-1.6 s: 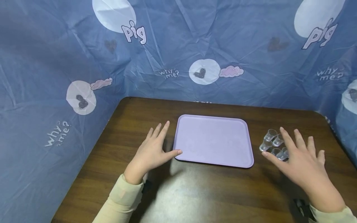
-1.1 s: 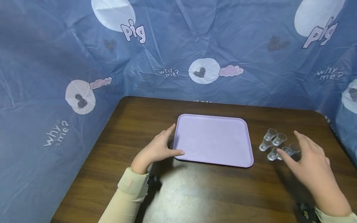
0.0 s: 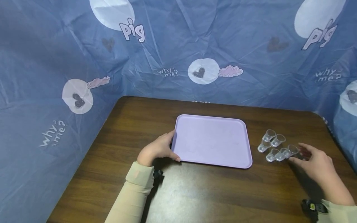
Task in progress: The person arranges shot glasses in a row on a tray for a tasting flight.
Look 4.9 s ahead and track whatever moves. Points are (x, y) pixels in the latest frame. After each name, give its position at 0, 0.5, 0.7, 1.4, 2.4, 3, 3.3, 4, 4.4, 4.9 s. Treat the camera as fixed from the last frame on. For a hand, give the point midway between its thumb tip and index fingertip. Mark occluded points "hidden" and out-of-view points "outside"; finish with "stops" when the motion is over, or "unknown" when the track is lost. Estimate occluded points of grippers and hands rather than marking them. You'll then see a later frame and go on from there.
clear shot glass: (291, 151) (290, 151) (290, 151) (290, 151) (302, 146) (287, 139) (271, 138) (233, 136) (213, 135) (195, 134)
right hand: (287, 149) (285, 149) (285, 149) (282, 149) (293, 143) (279, 138) (263, 137) (226, 136) (209, 135) (192, 134)

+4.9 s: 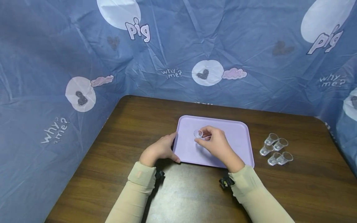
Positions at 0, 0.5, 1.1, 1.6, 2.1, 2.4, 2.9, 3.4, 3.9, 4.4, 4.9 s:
clear shot glass: (198, 136) (189, 137) stops
right hand: (194, 135) (186, 137) (183, 137) (185, 136) (197, 133) (205, 131) (222, 130) (245, 131) (263, 137) (281, 142) (287, 148)

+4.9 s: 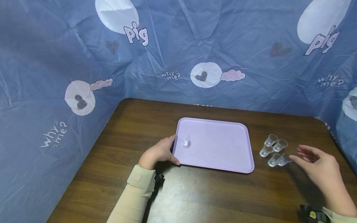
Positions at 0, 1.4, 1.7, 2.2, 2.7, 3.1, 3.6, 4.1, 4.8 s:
clear shot glass: (284, 160) (285, 160) (285, 160) (289, 160) (294, 156) (295, 152) (284, 147) (267, 145) (241, 141)
right hand: (286, 149) (276, 158) (276, 159) (281, 156) (286, 154) (286, 150) (276, 145) (259, 143) (234, 140)

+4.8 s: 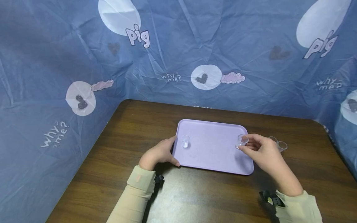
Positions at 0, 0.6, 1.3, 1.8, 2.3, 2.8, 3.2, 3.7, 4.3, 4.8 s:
clear shot glass: (242, 142) (226, 141) (207, 142) (200, 142) (198, 143) stops
right hand: (234, 142) (220, 142) (202, 141) (196, 142) (194, 142) (193, 142) (194, 142) (199, 141) (212, 140) (224, 140)

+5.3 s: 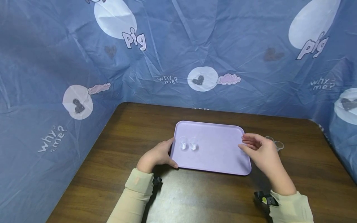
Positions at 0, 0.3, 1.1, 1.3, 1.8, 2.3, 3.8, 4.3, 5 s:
clear shot glass: (272, 162) (272, 162) (272, 162) (272, 162) (272, 162) (272, 162) (273, 162) (273, 159) (267, 156)
right hand: (235, 139) (247, 140) (267, 145) (269, 147) (271, 152) (269, 156) (265, 160) (264, 157) (259, 154)

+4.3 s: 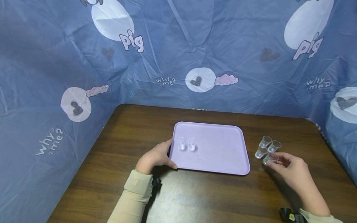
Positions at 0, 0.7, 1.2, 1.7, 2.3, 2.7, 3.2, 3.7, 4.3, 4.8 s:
clear shot glass: (271, 159) (265, 155) (255, 151) (243, 149) (229, 147) (220, 145) (211, 145) (207, 145) (204, 145) (203, 145)
right hand: (262, 157) (257, 153) (247, 150) (236, 148) (223, 146) (215, 145) (207, 145) (203, 145) (201, 145) (200, 145)

